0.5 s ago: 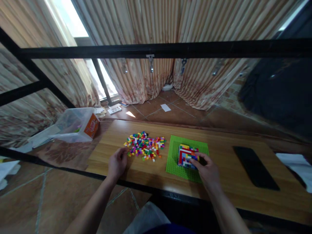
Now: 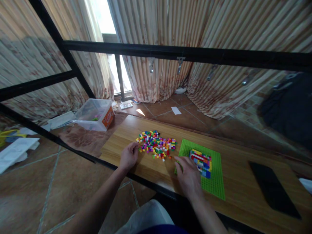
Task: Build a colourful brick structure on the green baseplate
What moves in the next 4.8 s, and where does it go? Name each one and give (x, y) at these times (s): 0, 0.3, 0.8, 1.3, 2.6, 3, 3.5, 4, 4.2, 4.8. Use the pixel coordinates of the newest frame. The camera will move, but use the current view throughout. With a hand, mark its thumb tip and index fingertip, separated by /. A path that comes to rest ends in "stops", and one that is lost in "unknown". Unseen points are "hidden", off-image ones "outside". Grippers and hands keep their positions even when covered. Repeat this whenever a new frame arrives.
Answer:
pile of colourful loose bricks: (156, 144) (156, 144) (156, 144) (156, 144) (156, 144) (156, 144) (157, 145) (157, 148) (157, 151) (159, 153)
small orange-red brick: (170, 157) (169, 156) (196, 165) (206, 163) hidden hidden hidden hidden hidden hidden
left hand: (138, 147)/(141, 147) (138, 147)/(141, 147) (139, 146)/(140, 146) (140, 147)/(140, 145) (139, 147)/(140, 146) (139, 147)/(141, 147) (144, 135)/(143, 129) (159, 136)/(161, 133) (162, 138)/(164, 136) (159, 133)/(162, 132)
right hand: (178, 162)/(174, 158) (171, 158)/(167, 159) (198, 170)/(195, 167) (209, 165)/(206, 164) (207, 162)/(210, 157) (206, 163)/(210, 159) (172, 140)/(177, 134) (164, 140)/(167, 134) (163, 141)/(165, 135) (170, 143)/(169, 138)

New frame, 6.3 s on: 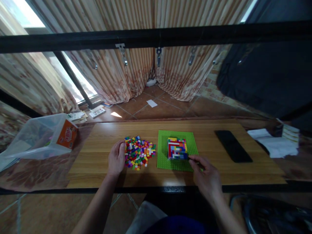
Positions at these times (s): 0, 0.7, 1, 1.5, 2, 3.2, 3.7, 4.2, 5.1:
small black brick: (188, 158) (173, 150) hidden hidden hidden hidden hidden hidden hidden
small green brick: hidden hidden hidden hidden hidden (141, 163) (143, 161) (160, 168) (180, 162)
left hand: (123, 145)/(126, 142) (123, 145)/(127, 142) (123, 145)/(126, 142) (123, 145)/(127, 143) (123, 146)/(127, 143) (112, 146)/(120, 143) (112, 146)/(120, 143) (137, 161)/(136, 153) (164, 171)/(164, 174)
right hand: (191, 160)/(188, 158) (175, 151)/(172, 149) (177, 151)/(176, 147) (174, 146)/(181, 139) (172, 148)/(177, 139) (142, 165)/(143, 160) (145, 163)/(144, 161) (163, 171)/(161, 168) (183, 166)/(178, 161)

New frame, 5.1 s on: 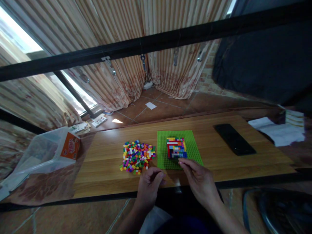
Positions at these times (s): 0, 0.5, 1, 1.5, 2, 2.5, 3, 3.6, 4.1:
small green brick: (178, 161) (174, 150) (175, 150) (174, 151) (173, 149) (179, 148) hidden hidden hidden
left hand: (164, 173)/(164, 175) (162, 176)/(165, 175) (163, 177)/(166, 176) (163, 177)/(166, 175) (163, 176)/(165, 176) (167, 158)/(170, 158) (171, 150)/(172, 151) (170, 151)/(170, 150) (168, 156)/(166, 152)
right hand: (182, 165)/(177, 161) (176, 150)/(174, 149) (177, 150)/(175, 149) (175, 150)/(176, 147) (174, 148)/(175, 146) (182, 150)/(179, 147) stops

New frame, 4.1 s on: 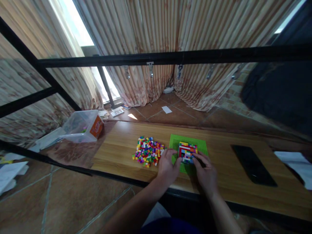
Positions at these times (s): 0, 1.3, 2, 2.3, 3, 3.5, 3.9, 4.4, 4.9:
small pale brick: hidden (164, 151) (193, 157) (188, 155) (195, 156) (188, 153) (186, 153) (190, 154) (190, 152)
left hand: (179, 158)/(178, 154) (156, 159)/(154, 150) (154, 157)/(153, 151) (154, 156)/(153, 151) (152, 155)/(152, 151) (145, 151)/(147, 149) stops
right hand: (194, 158)/(193, 154) (165, 151)/(163, 153) (195, 160)/(192, 156) (190, 156)/(188, 153) (197, 158)/(196, 155) (190, 157)/(186, 153) (187, 154)/(185, 154) (192, 155)/(191, 154) (189, 153)/(193, 153)

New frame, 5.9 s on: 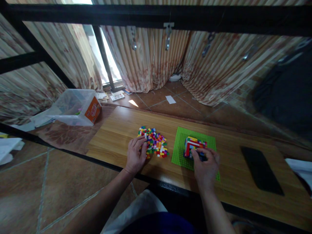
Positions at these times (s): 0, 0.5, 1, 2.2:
small green brick: (168, 153) (168, 153) (168, 153) (196, 151)
left hand: (146, 144)/(148, 141) (143, 143)/(146, 141) (137, 140)/(140, 137) (139, 139)/(142, 137)
right hand: (194, 150)/(197, 150) (178, 158)/(174, 153) (168, 155)/(166, 155) (199, 153)/(197, 151)

